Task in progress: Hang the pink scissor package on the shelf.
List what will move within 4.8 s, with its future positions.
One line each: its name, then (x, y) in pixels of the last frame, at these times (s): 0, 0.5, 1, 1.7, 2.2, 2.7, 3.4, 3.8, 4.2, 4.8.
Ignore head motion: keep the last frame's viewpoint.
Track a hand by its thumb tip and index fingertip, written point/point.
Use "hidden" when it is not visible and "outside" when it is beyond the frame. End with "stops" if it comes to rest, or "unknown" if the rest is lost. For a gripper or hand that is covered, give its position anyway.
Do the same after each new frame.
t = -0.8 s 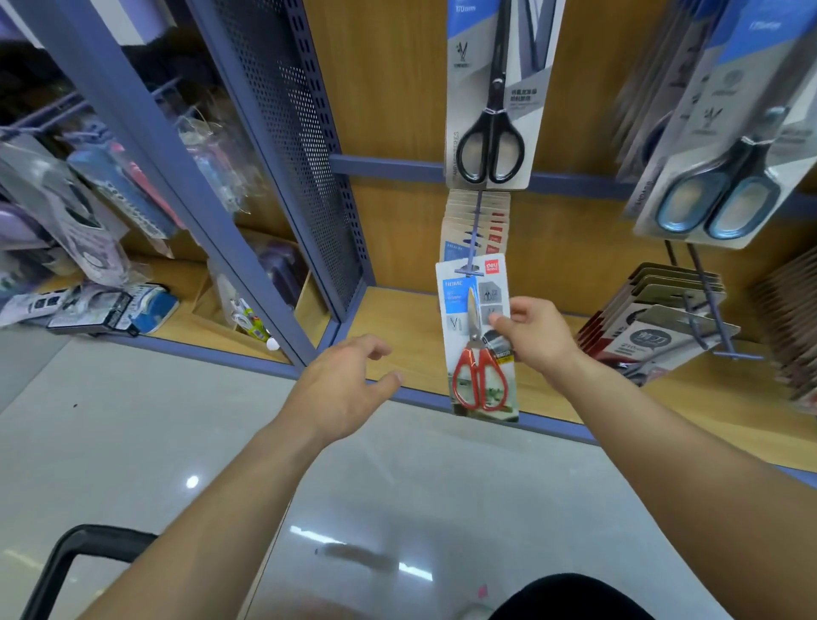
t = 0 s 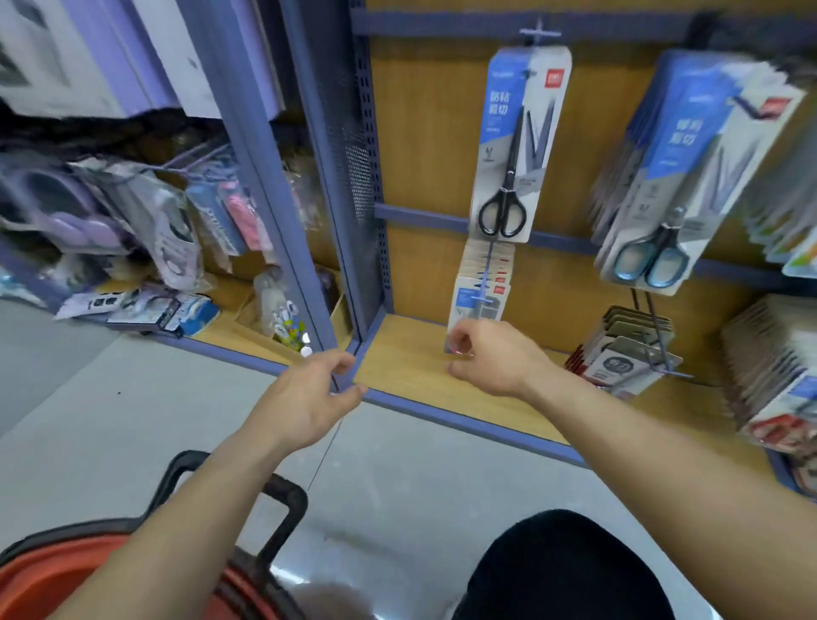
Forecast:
pink scissors package: hidden outside outside outside outside outside (206, 608) (509, 430) outside outside
pink scissors package: hidden outside outside outside outside outside (147, 606) (348, 401) (719, 318) outside
left hand: (365, 381)/(355, 355) outside outside outside outside outside outside/(140, 530) (390, 425)/(351, 386) (674, 323)/(667, 304) (784, 271)/(756, 255)
right hand: (448, 366)/(450, 346) outside outside outside outside outside (158, 582)/(182, 508) (518, 413)/(509, 389) outside outside

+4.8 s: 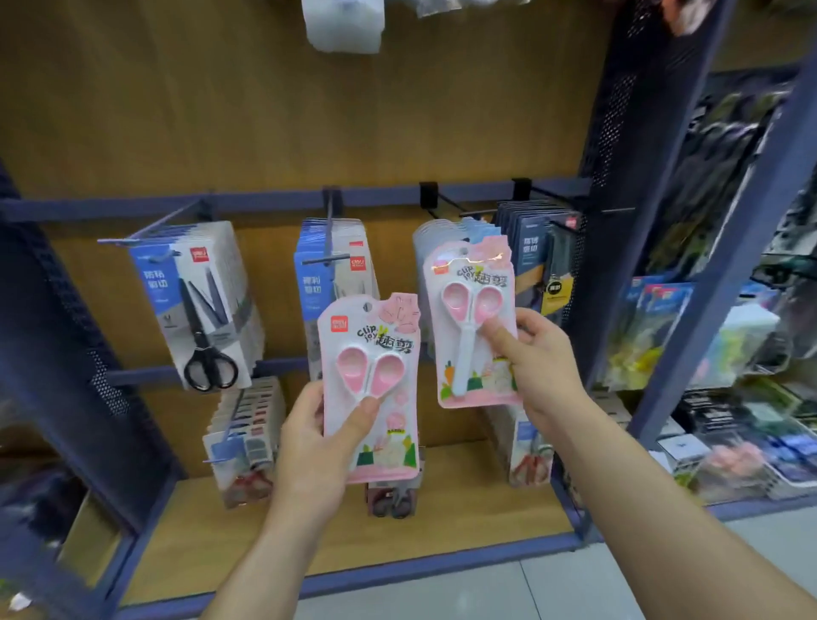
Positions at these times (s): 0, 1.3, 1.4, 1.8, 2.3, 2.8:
pink scissors package: (472, 322) (438, 285) (440, 286) (403, 288) stops
pink scissors package: (370, 387) (351, 385) (349, 385) (375, 395) (466, 306) (446, 295)
left hand: (375, 397)/(362, 383) (376, 398)/(362, 388) (374, 397)/(360, 386) (396, 409)/(381, 388) (378, 410)/(379, 376) (363, 412)/(361, 379)
right hand: (483, 317)/(484, 316) (453, 279)/(458, 301) (451, 290)/(462, 300) (404, 415)/(407, 408) (489, 314)/(483, 316) (468, 299)/(466, 315)

